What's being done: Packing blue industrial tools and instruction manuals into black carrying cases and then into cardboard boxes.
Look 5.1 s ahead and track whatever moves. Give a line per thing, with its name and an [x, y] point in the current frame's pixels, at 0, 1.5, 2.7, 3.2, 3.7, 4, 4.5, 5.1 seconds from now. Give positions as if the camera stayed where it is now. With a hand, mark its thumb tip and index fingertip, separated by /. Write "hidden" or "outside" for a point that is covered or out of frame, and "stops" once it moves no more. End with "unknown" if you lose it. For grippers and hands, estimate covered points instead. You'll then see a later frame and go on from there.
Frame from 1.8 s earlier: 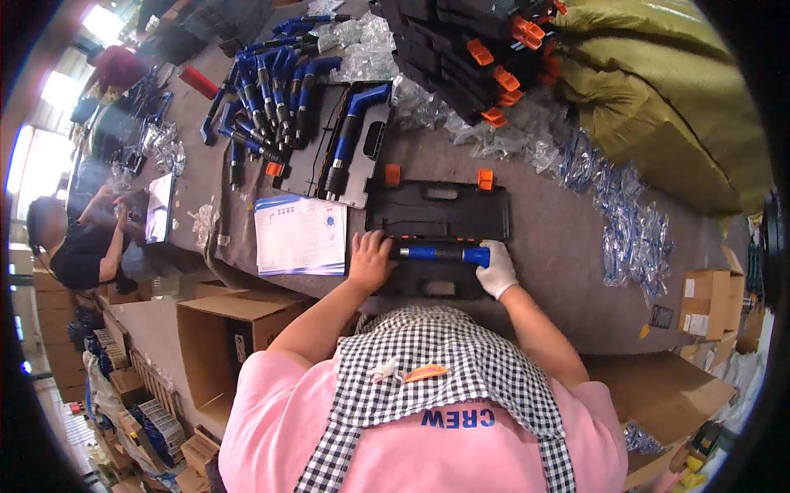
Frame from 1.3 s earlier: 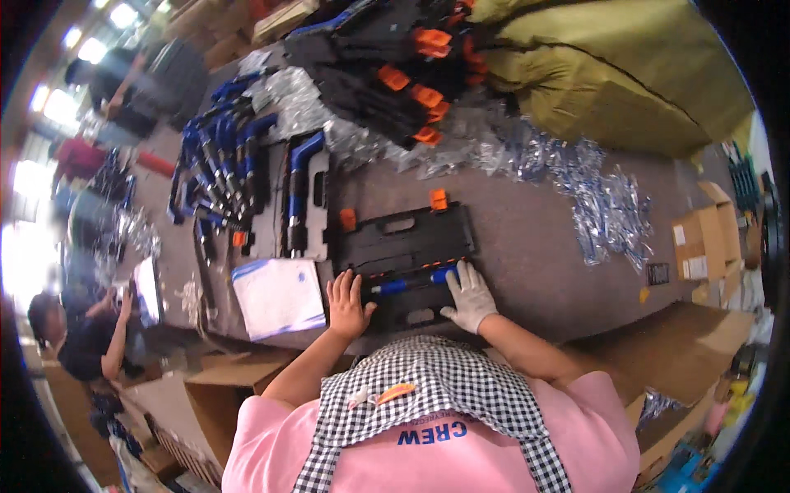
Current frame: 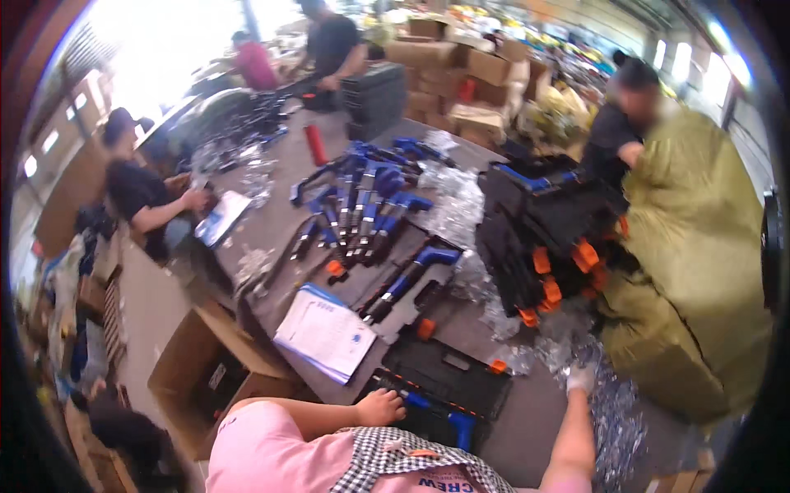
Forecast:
white and blue instruction sheet: [326, 333] [326, 333] [326, 333] [349, 328] [349, 328] [348, 335] [355, 343] [436, 394]
clear bag with blue accessories: [580, 360] [608, 367] [436, 420] [434, 417] [437, 419] [422, 433] hidden hidden
left hand: [395, 419]/[398, 411] [402, 411]/[401, 407] [392, 382]/[380, 354] [372, 368]/[363, 357] [375, 374]/[367, 362] [362, 367]/[359, 366] [373, 373]/[373, 372] [428, 411]/[436, 382]
right hand: [573, 360]/[586, 360] [598, 376]/[608, 371] [443, 434]/[453, 421] [441, 440]/[450, 418] [441, 440]/[452, 418] [432, 430]/[441, 415] [392, 382]/[389, 388] [477, 394]/[477, 394]

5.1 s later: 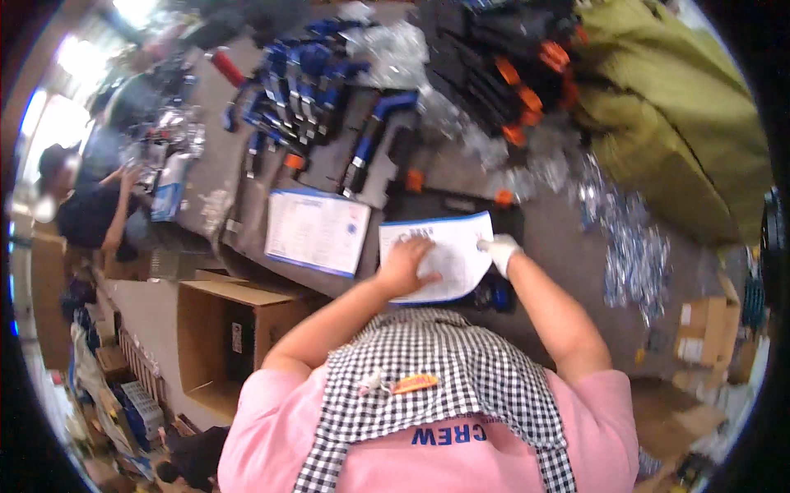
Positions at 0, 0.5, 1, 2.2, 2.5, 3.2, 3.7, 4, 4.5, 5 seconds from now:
black carrying case with orange latches: [454, 240] [454, 240] [458, 256] [457, 277] [455, 281] [456, 282] [457, 287] [454, 286] [452, 287] [275, 355]
white and blue instruction sheet: [437, 256] [452, 259] [452, 255] [405, 279] hidden hidden hidden hidden hidden hidden
left hand: [437, 277]/[431, 245] [452, 267]/[452, 241] [442, 194]/[445, 181] [399, 269]/[398, 258] [396, 283]/[398, 269] [393, 299]/[398, 282] [393, 309]/[414, 263] [394, 304]/[413, 265] [453, 312]/[458, 303] [317, 369]/[305, 365]
right hand: [476, 245]/[475, 246] [492, 254]/[493, 261] [465, 291]/[462, 278] [467, 275]/[468, 259] [462, 297]/[471, 279] [427, 318]/[436, 297] [479, 335]/[485, 287] [491, 314]/[482, 289] [492, 324]/[505, 290] [537, 295]/[542, 281]

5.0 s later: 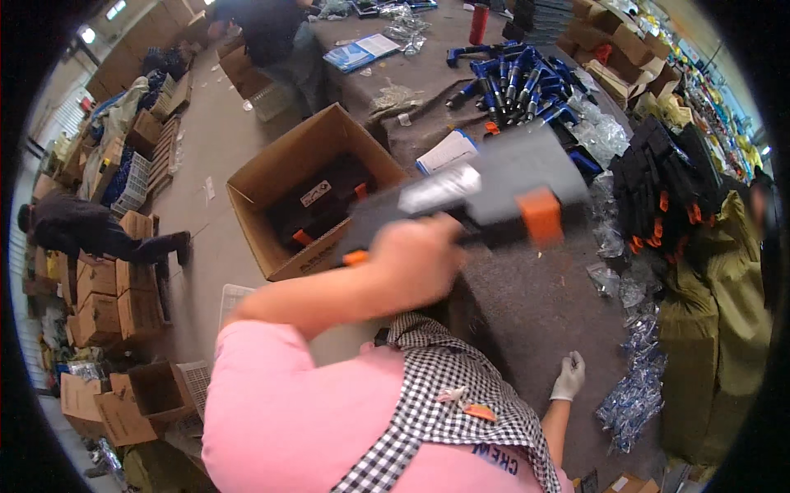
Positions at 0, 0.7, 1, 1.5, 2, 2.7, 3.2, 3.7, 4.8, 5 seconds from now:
black carrying case with orange latches: [463, 203] [339, 205] [329, 194] stops
black carrying case with orange latches: [543, 123] [543, 123] [543, 123] [561, 163] [544, 284] stops
white and blue instruction sheet: [447, 153] [447, 153] [447, 153] [447, 153] [447, 153] [447, 153] [447, 153] [447, 153] [518, 174] [514, 166]
clear bag of metal parts: hidden hidden hidden hidden [545, 186] [536, 182] [527, 175] [506, 279] [515, 264] [515, 264]
clear bag with blue accessories: hidden hidden hidden hidden hidden hidden [612, 368] [544, 314] [529, 304] [529, 304]
left hand: [455, 252]/[444, 241] [360, 228]/[370, 236] [323, 187]/[317, 183] [519, 189]/[513, 165] [510, 279]/[530, 267] [546, 195]/[528, 167] [517, 176]/[528, 161] [490, 278]/[491, 274] [474, 233]/[470, 203] [475, 238]/[471, 212]
right hand: [567, 358]/[575, 352] [555, 336]/[559, 331] [531, 310]/[534, 306] [558, 201]/[554, 204] [490, 321]/[473, 320] [605, 349]/[603, 357] [618, 355]/[619, 365] [542, 307]/[546, 306] [530, 326]/[550, 310] [546, 318]/[565, 306]

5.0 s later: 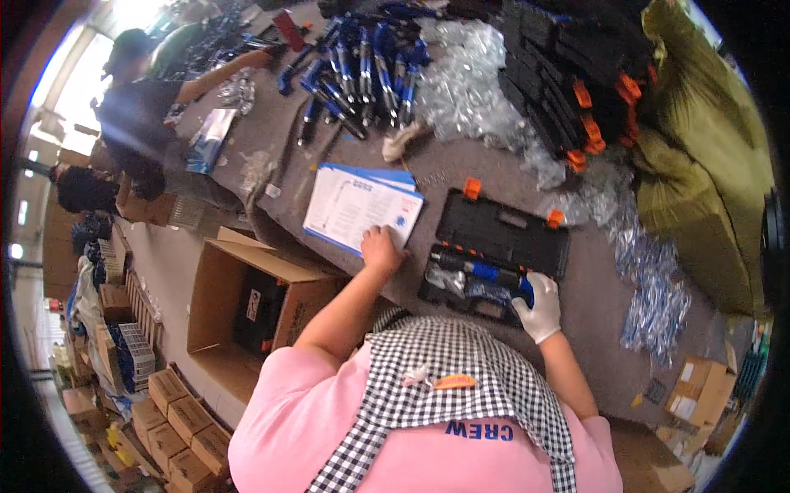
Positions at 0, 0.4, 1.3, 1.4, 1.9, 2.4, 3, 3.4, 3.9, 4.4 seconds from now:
black carrying case with orange latches: [496, 259] [496, 259] [496, 259] [496, 259] [496, 259] [499, 266] [501, 263] [497, 282] stops
white and blue instruction sheet: [363, 213] [363, 211] [393, 223] [424, 231] [501, 262] [501, 256] [499, 255] hidden hidden hidden
left hand: [405, 254]/[386, 231] [404, 249]/[386, 230] [415, 256]/[413, 248] [447, 272]/[445, 262] [488, 277]/[494, 254] [469, 213]/[471, 187] [467, 199]/[464, 187] [438, 291]/[451, 275] [438, 290]/[448, 274] [428, 317]/[447, 288]
right hand: [512, 300]/[527, 276] [453, 276]/[458, 252] [423, 241]/[431, 257] [451, 242]/[453, 252] [531, 268]/[534, 274] [498, 300]/[502, 276] [511, 280]/[512, 275] [502, 289]/[507, 269] [499, 274]/[507, 256] [534, 356]/[547, 345]

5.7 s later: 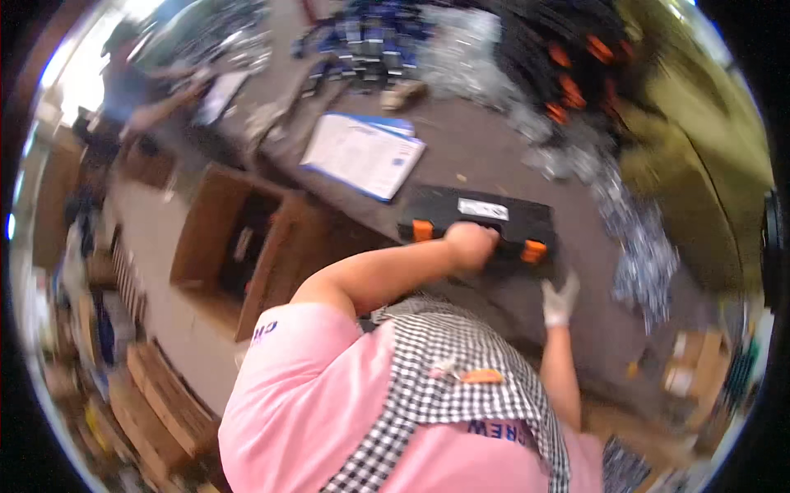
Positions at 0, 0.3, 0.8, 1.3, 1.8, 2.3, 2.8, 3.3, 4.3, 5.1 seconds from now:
black carrying case with orange latches: [479, 224] [229, 191] [283, 268] [287, 261] hidden hidden hidden hidden hidden hidden
stack of open black cases holding blue tools: [562, 52] [562, 52] [562, 52] [562, 52] [562, 52] [562, 52] [541, 12] [574, 39] [573, 63] [576, 106]
left hand: [472, 251]/[472, 244] [256, 237]/[244, 240] [304, 280]/[300, 285] [288, 258]/[286, 263] [374, 72]/[373, 62] outside outside/[501, 15] [549, 61]/[539, 54] [526, 50]/[512, 58] [544, 111]/[517, 106]
right hand: [539, 280]/[561, 259] [529, 261]/[540, 247] [447, 193]/[445, 178] [426, 217]/[426, 206] [559, 143]/[565, 141] [485, 86]/[480, 94] [519, 55]/[515, 60] [609, 67]/[589, 92] [604, 116]/[589, 110] [637, 158]/[623, 141]

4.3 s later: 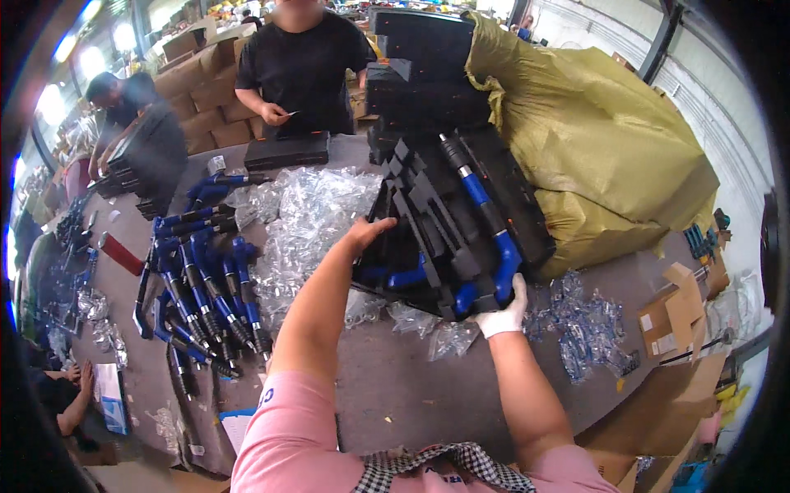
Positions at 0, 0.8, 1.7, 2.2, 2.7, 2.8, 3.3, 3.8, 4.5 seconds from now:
stack of open black cases holding blue tools: [457, 222] [475, 263] [508, 280] [499, 272] [479, 261] [481, 257] [476, 253] [495, 273] [498, 393]
pile of clear bags of metal parts: [309, 234] [309, 234] [338, 232] [340, 261] [355, 285] stops
left hand: [392, 220]/[377, 225] [446, 294]/[412, 296] [339, 186]/[322, 177] [339, 231]/[328, 226] [341, 245]/[334, 233] [360, 205]/[360, 201] [417, 202]/[402, 225] [431, 239]/[423, 261] [398, 400]/[420, 401]
right hand: [517, 273]/[494, 266] [563, 286]/[539, 271] [572, 308]/[581, 302] [583, 293]/[573, 295] [564, 275]/[547, 276] [570, 270]/[547, 270] [532, 272]/[511, 259] [556, 302]/[534, 289] [582, 354]/[557, 348]

